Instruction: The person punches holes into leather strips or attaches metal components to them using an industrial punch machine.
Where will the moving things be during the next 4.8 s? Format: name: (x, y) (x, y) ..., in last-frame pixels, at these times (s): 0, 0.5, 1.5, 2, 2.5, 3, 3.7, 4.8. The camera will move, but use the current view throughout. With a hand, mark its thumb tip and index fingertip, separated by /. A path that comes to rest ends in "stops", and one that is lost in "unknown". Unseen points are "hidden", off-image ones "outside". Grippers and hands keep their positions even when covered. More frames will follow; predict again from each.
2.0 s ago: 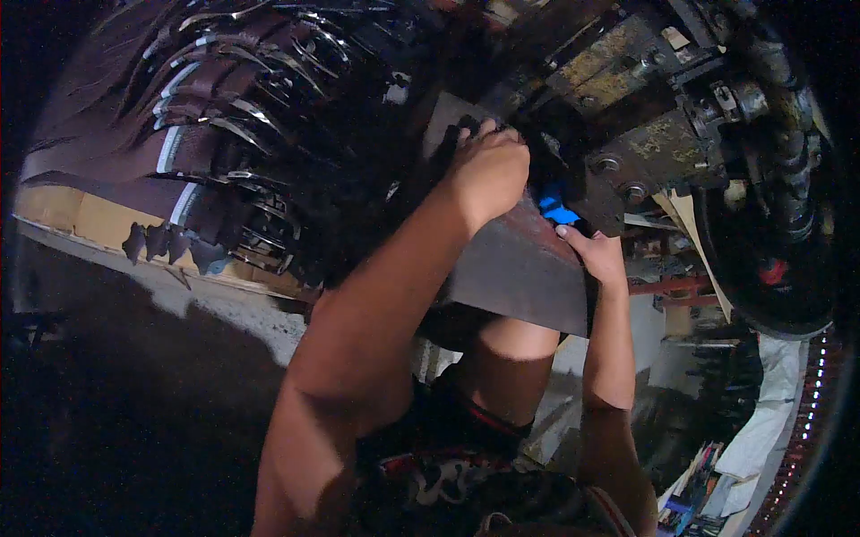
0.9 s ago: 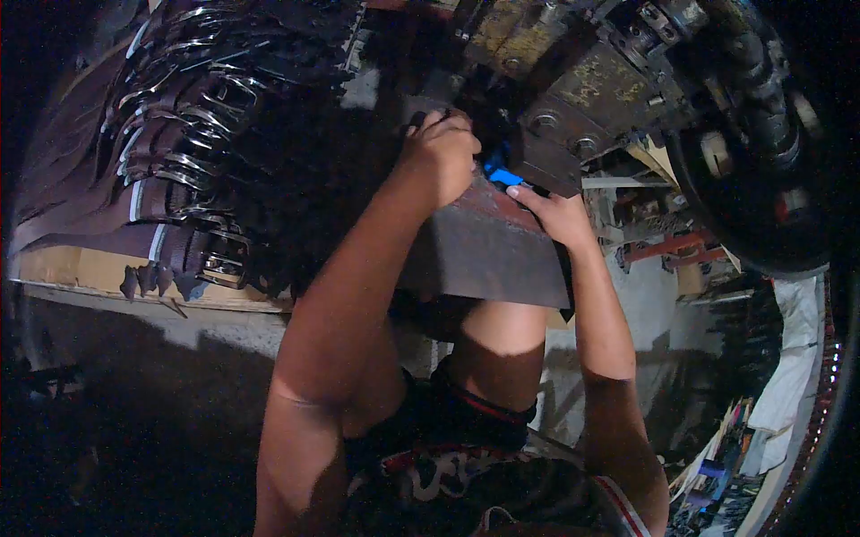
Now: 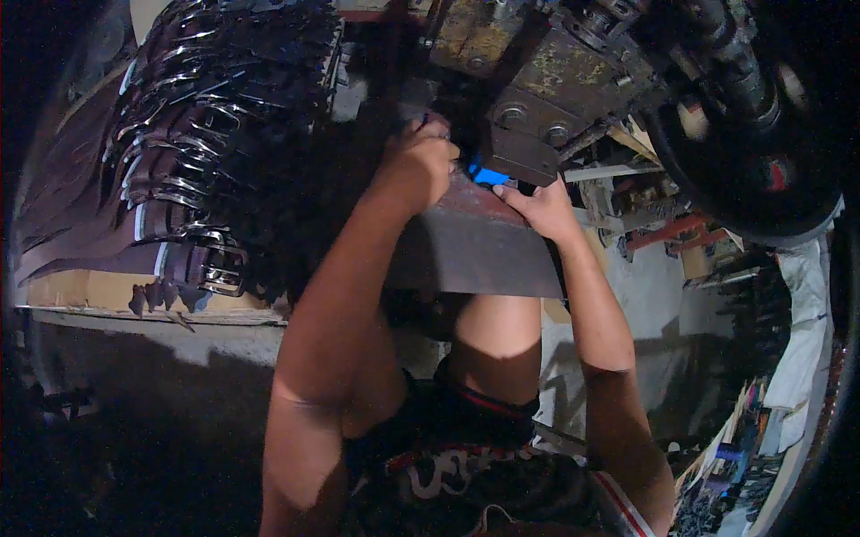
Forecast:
left hand: (444, 165)/(452, 156) (443, 168)/(446, 158) (446, 166)/(451, 157) (444, 171)/(444, 154) (446, 171)/(447, 154) (445, 167)/(448, 154) (447, 168)/(446, 151) (428, 145)/(424, 125)
right hand: (498, 192)/(507, 157) (505, 192)/(517, 152) (523, 207)/(536, 150) (503, 204)/(528, 145) (520, 198)/(536, 144) (496, 192)/(510, 146) (499, 194)/(516, 146) (550, 229)/(560, 207)

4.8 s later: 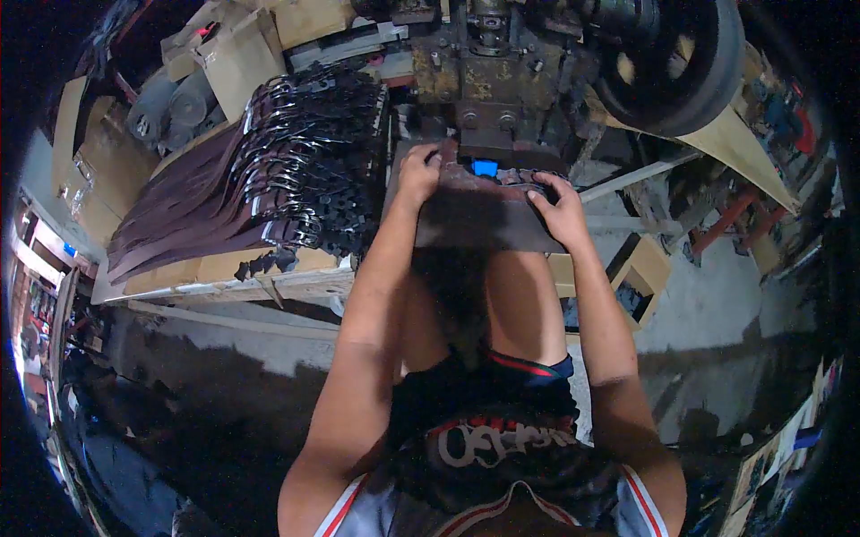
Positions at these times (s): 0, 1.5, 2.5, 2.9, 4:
blue cutting die: (485, 169) (484, 166) (585, 212) (549, 214) (478, 170)
dark leather strip with cutouts: (503, 176) (472, 173) (512, 185) (487, 191) (473, 189)
left hand: (438, 157)/(436, 146) (455, 170)/(458, 163) (456, 179)/(460, 169) (421, 193)/(420, 183) (441, 180)/(442, 163)
right hand: (534, 194)/(541, 177) (492, 167)/(494, 149) (605, 217)/(577, 209) (569, 215)/(538, 210) (484, 184)/(479, 161)

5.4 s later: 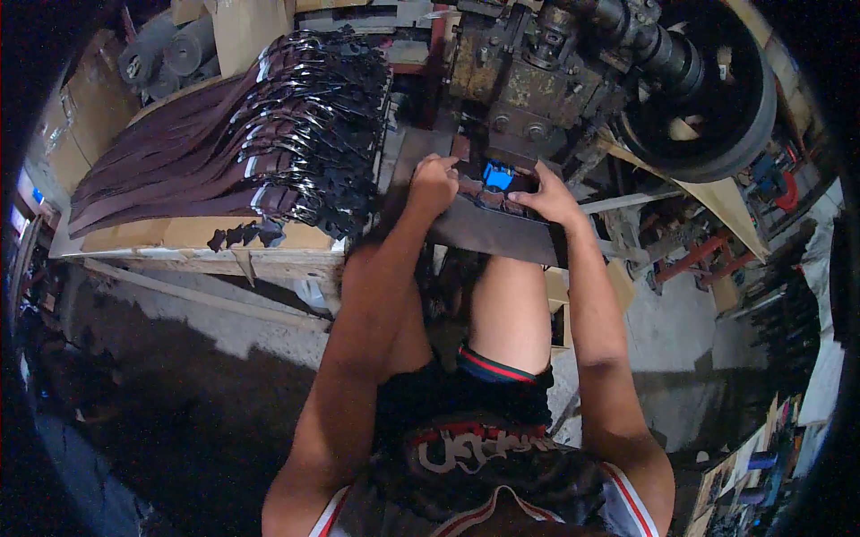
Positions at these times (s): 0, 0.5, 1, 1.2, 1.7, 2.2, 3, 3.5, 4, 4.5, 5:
blue cutting die: (499, 176) (497, 176) (496, 176) (497, 176) (491, 171) (491, 171) (491, 171) (491, 171) (491, 171) (535, 169) (541, 225)
dark leather strip with cutouts: (489, 193) (499, 195) (496, 195) (496, 193) (515, 190) (521, 186) (527, 187) (528, 186) (520, 183) (508, 182) (530, 186)
left hand: (451, 171)/(454, 159) (454, 168)/(455, 158) (453, 168)/(455, 160) (451, 167)/(454, 157) (446, 161)/(449, 152) (447, 159)/(451, 150) (449, 159)/(449, 151) (450, 159)/(449, 155) (450, 160)/(449, 152) (450, 161)/(448, 155) (488, 174)/(484, 154)
right hand: (513, 195)/(520, 162) (503, 191)/(515, 171) (502, 192)/(510, 165) (507, 192)/(518, 154) (535, 186)/(543, 176) (537, 174)/(540, 169) (502, 276)/(505, 271) (509, 274)/(513, 269) (534, 199)/(547, 180) (531, 178)/(537, 162) (538, 244)/(543, 217)

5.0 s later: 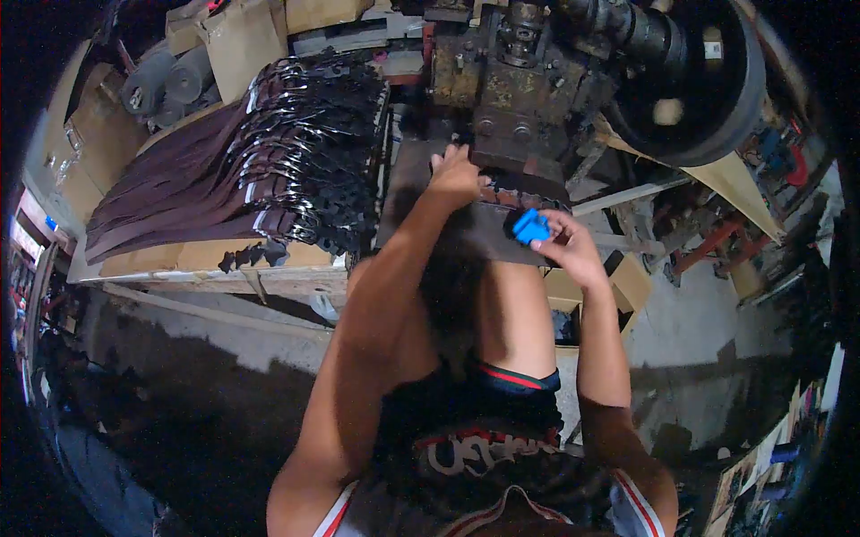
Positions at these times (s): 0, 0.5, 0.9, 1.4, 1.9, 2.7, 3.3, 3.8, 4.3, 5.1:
small hide-shaped leather cutout: hidden hidden hidden hidden (526, 211) (515, 238) (512, 253) (498, 253) (497, 256) (497, 272)
left hand: (481, 179)/(476, 160) (481, 177)/(488, 152) (476, 177)/(476, 159) (466, 170)/(467, 147) (455, 211)/(462, 202) (491, 238)/(493, 229) (473, 227)/(468, 219) (476, 261)/(479, 242) (484, 258)/(484, 247) (490, 263)/(496, 257)
right hand: (533, 246)/(537, 218) (524, 248)/(532, 218) (500, 184)/(502, 172) (504, 168)/(502, 157) (534, 216)/(535, 211) (522, 242)/(527, 236) (522, 257)/(514, 240) (503, 261)/(512, 233) (505, 259)/(511, 239) (512, 258)/(510, 256)

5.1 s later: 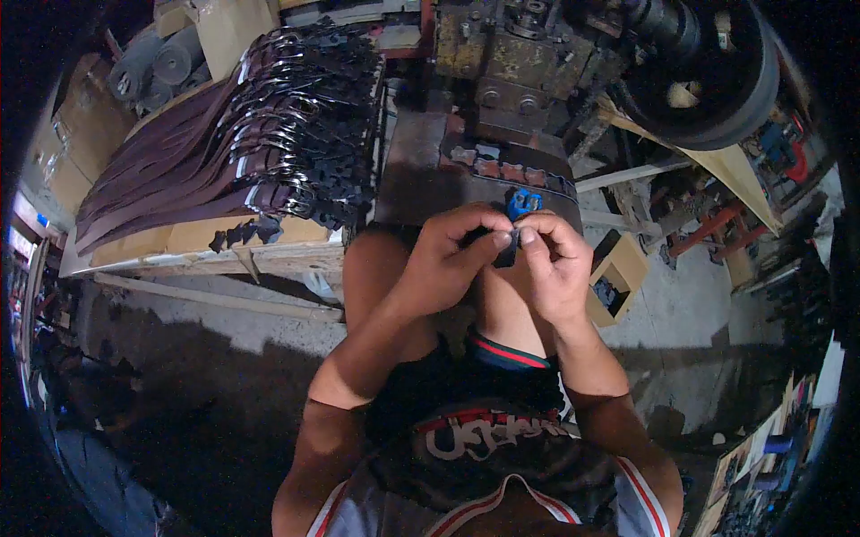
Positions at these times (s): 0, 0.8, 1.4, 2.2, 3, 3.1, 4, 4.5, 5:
blue cutting die: (524, 203) (524, 203) (524, 203) (524, 203) (527, 225) (537, 222) (517, 153) stops
small hide-shaped leather cutout: (508, 247) (485, 234) (537, 322) hidden hidden hidden hidden hidden hidden
left hand: (501, 237)/(507, 231) (483, 246)/(476, 212) (540, 337)/(558, 285) (436, 179)/(429, 163) (492, 221)/(492, 189) (460, 183)/(452, 162) (453, 144)/(438, 144) stops
right hand: (524, 232)/(521, 230) (493, 244)/(494, 230) (543, 327)/(542, 315) (583, 257)/(595, 236) (552, 228)/(520, 217) (555, 230)/(535, 214) (518, 165)/(526, 131) (520, 165)/(522, 139) (518, 167)/(524, 138)

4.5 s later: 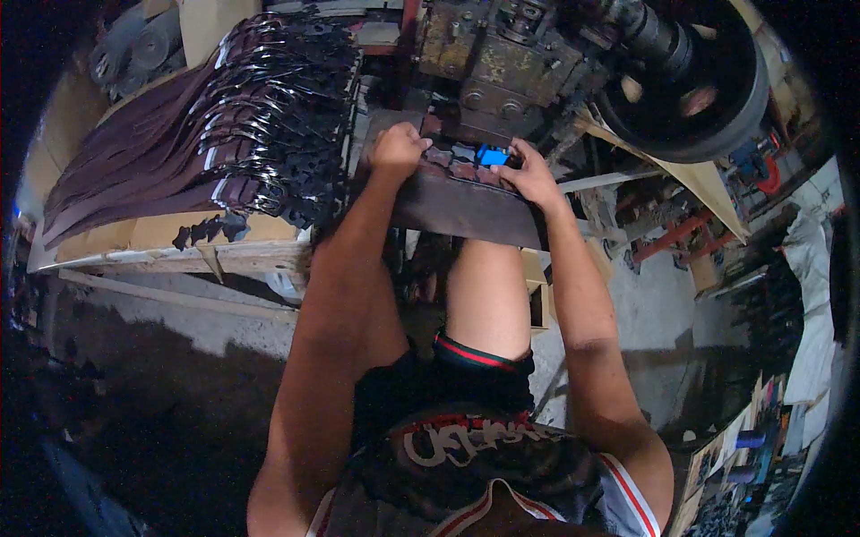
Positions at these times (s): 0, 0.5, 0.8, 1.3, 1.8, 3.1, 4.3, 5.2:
blue cutting die: (492, 156) (491, 155) (492, 156) (484, 155) (484, 155) (471, 148) stops
left hand: (428, 144)/(415, 143) (428, 144)/(413, 143) (428, 145)/(413, 143) (419, 138)/(408, 138) (414, 134)/(403, 137) (408, 136)/(398, 129) stops
right hand: (496, 169)/(499, 143) (493, 171)/(501, 142) (493, 171)/(500, 142) (515, 179)/(527, 149) (525, 152)/(523, 150) (482, 156)/(482, 140) (520, 171)/(529, 151) (489, 254)/(490, 245)

